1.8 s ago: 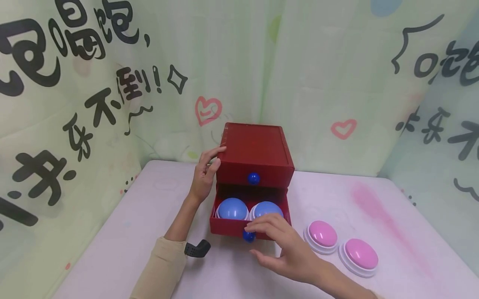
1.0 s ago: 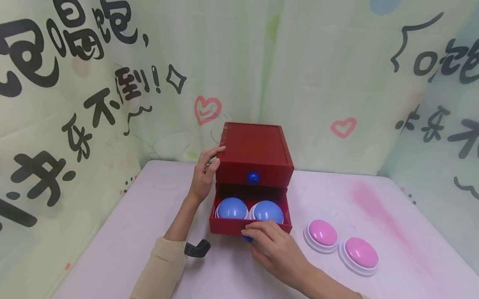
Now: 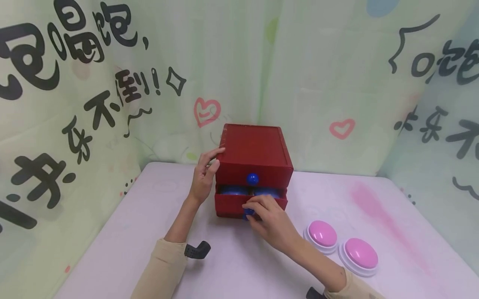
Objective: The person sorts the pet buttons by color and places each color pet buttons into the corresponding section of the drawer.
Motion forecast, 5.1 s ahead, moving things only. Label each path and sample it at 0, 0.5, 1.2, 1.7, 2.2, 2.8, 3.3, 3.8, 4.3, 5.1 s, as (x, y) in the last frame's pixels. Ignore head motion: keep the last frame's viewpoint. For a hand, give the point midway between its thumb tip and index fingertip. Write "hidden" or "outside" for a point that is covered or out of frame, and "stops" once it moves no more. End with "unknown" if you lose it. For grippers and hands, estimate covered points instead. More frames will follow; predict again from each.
red drawer with blue knob: hidden (244, 211) (244, 211) (244, 211) (244, 211) (244, 211) (246, 212) (246, 220) (246, 228) (246, 237)
right hand: (251, 213) (252, 205) (251, 206) (258, 207) (258, 213) (253, 218) (254, 217) (252, 231) (251, 242) (250, 259)

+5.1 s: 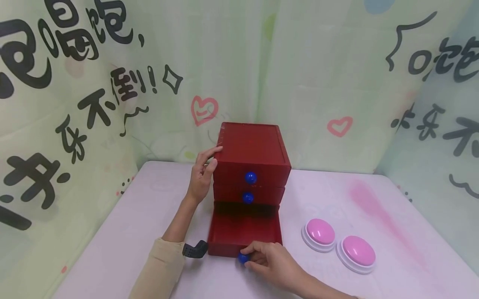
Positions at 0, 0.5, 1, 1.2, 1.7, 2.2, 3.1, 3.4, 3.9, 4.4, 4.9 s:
right hand: (248, 258) (251, 248) (279, 220) (292, 209) (307, 206) (307, 207) (309, 218) (309, 221) (312, 228) (312, 233) (313, 222)

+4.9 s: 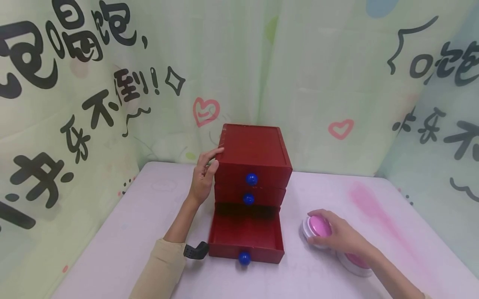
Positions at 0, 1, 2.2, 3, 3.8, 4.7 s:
pink pet button: (318, 228) (305, 212) (274, 221) (246, 226) (235, 227) (228, 235)
right hand: (313, 224) (303, 208) (272, 221) (243, 228) (233, 227) (234, 229)

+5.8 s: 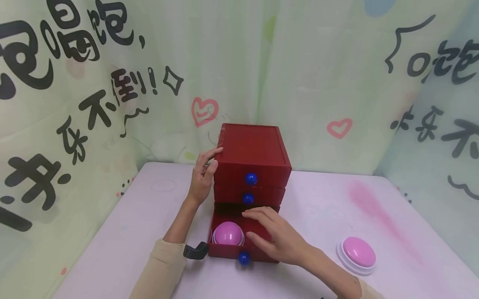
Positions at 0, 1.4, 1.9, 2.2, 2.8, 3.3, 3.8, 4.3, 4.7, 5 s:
right hand: (252, 225) (303, 217) (319, 218) (324, 221) (338, 234) (342, 243) (343, 250) (343, 252) (344, 251) (344, 247)

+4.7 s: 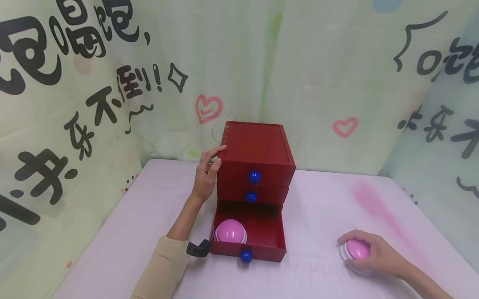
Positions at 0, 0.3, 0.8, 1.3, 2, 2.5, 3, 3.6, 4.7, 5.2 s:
pink pet button: (357, 252) (358, 251) (352, 244) (344, 241) (328, 237) (316, 234) (300, 230) (279, 225) (263, 227) (262, 228)
right hand: (347, 249) (347, 246) (342, 238) (335, 232) (321, 231) (309, 232) (292, 229) (272, 226) (258, 228) (258, 229)

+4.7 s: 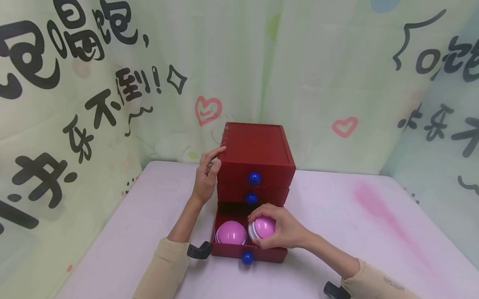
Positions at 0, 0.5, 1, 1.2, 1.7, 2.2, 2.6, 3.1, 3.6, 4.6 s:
right hand: (258, 230) (258, 231) (257, 232) (257, 231) (259, 228) (258, 238) (261, 248) (256, 263) (254, 263) (254, 247)

